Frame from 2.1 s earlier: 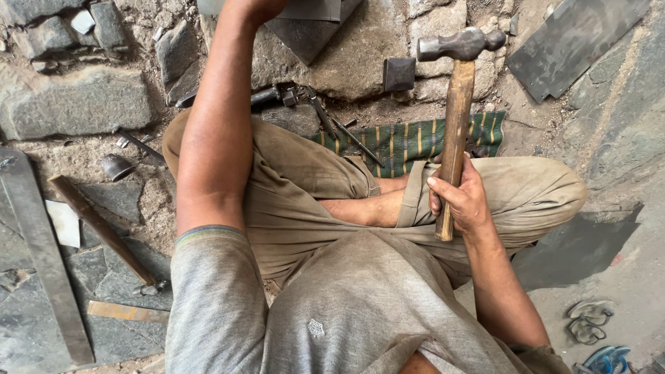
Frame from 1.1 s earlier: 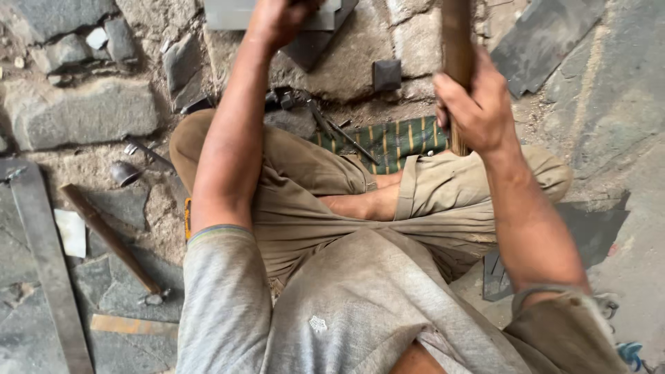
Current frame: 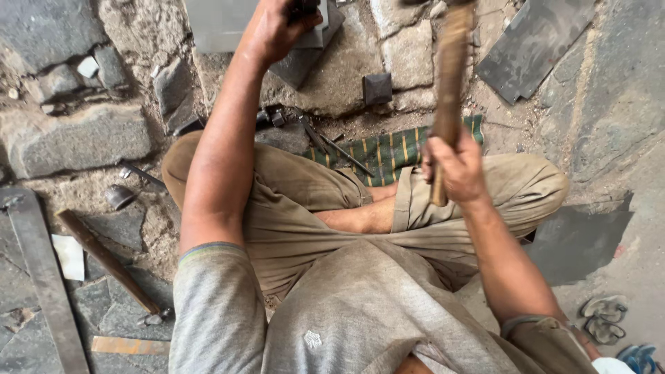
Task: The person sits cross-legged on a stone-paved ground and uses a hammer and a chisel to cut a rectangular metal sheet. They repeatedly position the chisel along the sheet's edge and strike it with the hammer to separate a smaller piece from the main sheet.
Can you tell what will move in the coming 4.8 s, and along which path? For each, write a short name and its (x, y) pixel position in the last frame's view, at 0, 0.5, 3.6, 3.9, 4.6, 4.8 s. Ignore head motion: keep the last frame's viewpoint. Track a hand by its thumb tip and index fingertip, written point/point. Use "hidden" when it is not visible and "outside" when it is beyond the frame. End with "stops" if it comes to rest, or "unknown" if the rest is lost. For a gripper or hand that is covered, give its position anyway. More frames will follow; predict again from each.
ball-peen hammer with light wooden handle: (450, 83) (398, 66) (336, 47) (396, 115) (419, 137) (417, 133)
thick dark steel chisel: (303, 8) (311, 11) hidden hidden (281, 123) (283, 104)
right hand: (438, 140)/(434, 134) (410, 99)/(414, 96) (349, 77)/(357, 39) (388, 89)/(389, 74) (415, 114)/(410, 114) (410, 117)/(406, 113)

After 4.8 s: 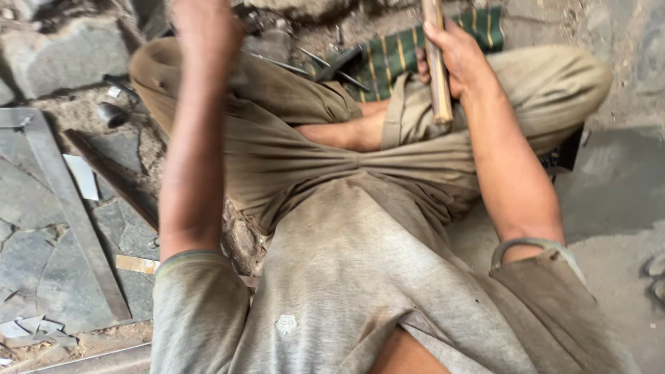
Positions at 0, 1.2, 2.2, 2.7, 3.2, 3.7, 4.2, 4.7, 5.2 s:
ball-peen hammer with light wooden handle: (435, 47) outside outside outside outside outside outside stops
thick dark steel chisel: (258, 16) outside hidden hidden outside outside stops
short hollow steel tube: hidden hidden (258, 18) (258, 18) (258, 18) (258, 18) outside outside hidden
left hand: (223, 15)/(226, 17) outside unknown
right hand: (425, 25)/(423, 20) (414, 17)/(419, 18) (412, 0)/outside outside outside outside (267, 12)/outside outside outside

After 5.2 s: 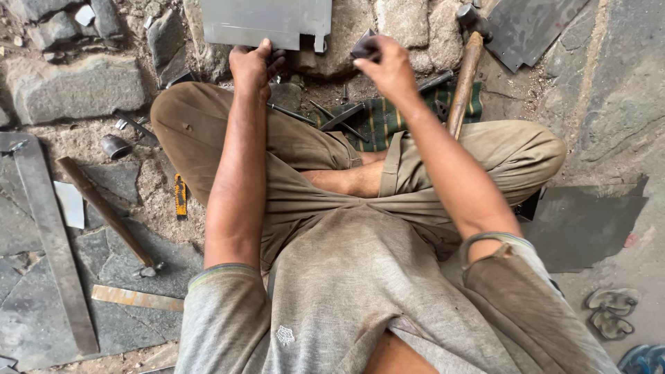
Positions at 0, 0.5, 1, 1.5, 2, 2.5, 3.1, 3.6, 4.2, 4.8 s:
ball-peen hammer with light wooden handle: (465, 78) (467, 87) (469, 86) (495, 85) (468, 114) (523, 116) (586, 105) (447, 106) (414, 74) (307, 1)
notched light grey metal sheet: (267, 21) (271, 30) (271, 30) (271, 30) (271, 30) (271, 30) (271, 30) (271, 30) outside outside
thin steel punch rod: (339, 121) (339, 121) (361, 131) (296, 33) (303, 24) (339, 26) (335, 31) (318, 25) (235, 29) (210, 7)
left hand: (265, 39)/(264, 41) (281, 62)/(275, 63) (343, 122)/(331, 116) (293, 27)/(288, 21) (302, 13)/(295, 6) (338, 35)/(331, 23) (333, 35)/(329, 26) (315, 34)/(314, 25) outside/(252, 6) outside/(217, 3)
right hand: (360, 63)/(363, 51) (450, 79)/(490, 51) (441, 93)/(473, 72) (479, 70)/(470, 75) (448, 144)/(449, 120) (508, 133)/(499, 117) (497, 116)/(485, 107) (438, 127)/(432, 127) (420, 100)/(416, 102) (356, 39)/(365, 42)

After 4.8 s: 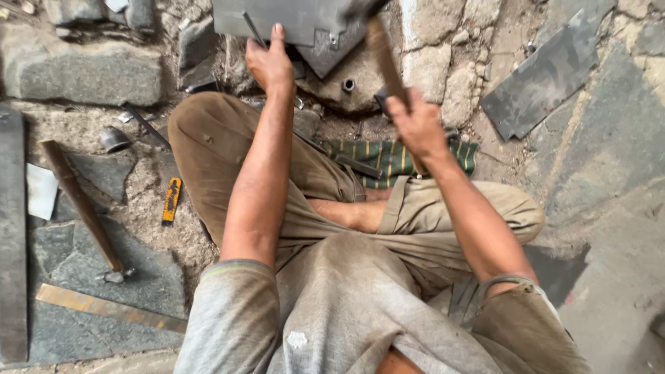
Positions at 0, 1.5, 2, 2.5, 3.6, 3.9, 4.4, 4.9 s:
ball-peen hammer with light wooden handle: (389, 73) (428, 156) (428, 155) (429, 155) (443, 171) (442, 164) (442, 129) (451, 137)
notched light grey metal sheet: (286, 19) (331, 61) (335, 66) (337, 72) (349, 74) (353, 82) stops
thin steel punch rod: (260, 39) (301, 86) (298, 88) (301, 90) (314, 64) (358, 72) (371, 72) (368, 70)
left hand: (276, 23)/(255, 33) (315, 79)/(314, 87) (312, 80)/(312, 89) (315, 83)/(313, 92) (317, 55)/(308, 51) (369, 77)/(362, 72) (374, 83)/(370, 76) (373, 77)/(368, 71)
right hand: (394, 99)/(397, 102) (433, 155)/(419, 169) (433, 152)/(419, 166) (434, 150)/(420, 164) (447, 188)/(431, 196) (443, 188)/(435, 192) (444, 162)/(446, 163) (450, 171)/(443, 170)

